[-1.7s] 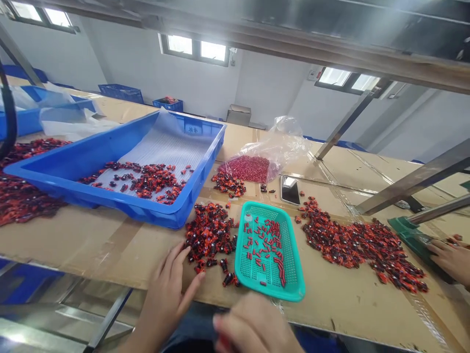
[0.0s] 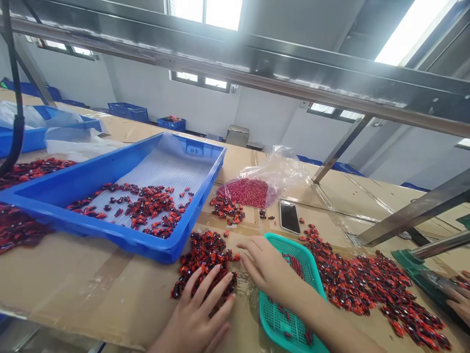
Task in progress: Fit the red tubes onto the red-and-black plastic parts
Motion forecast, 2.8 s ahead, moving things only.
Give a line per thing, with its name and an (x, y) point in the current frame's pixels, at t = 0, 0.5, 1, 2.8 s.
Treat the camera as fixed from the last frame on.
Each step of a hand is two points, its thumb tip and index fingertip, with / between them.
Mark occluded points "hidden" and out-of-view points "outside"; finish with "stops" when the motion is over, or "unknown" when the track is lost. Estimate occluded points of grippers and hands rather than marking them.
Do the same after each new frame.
bunch of red-and-black plastic parts: (206, 263) (209, 266) (191, 254) hidden
left hand: (232, 319)/(232, 297) (220, 301)/(211, 262) (112, 249)/(124, 241) (96, 216)/(96, 212)
right hand: (242, 254)/(235, 249) (212, 246)/(213, 240) (202, 215)/(197, 221) (156, 204)/(158, 200)

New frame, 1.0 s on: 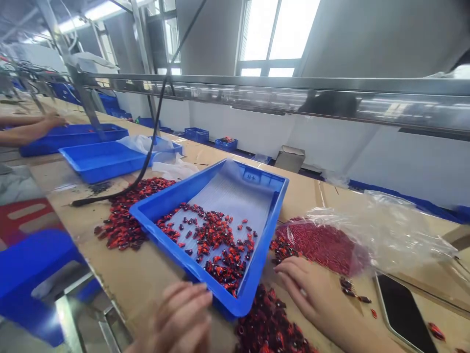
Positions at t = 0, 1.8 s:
left hand: (196, 288)/(206, 284) (176, 229)/(175, 224)
right hand: (281, 275)/(272, 277) (220, 231)/(221, 225)

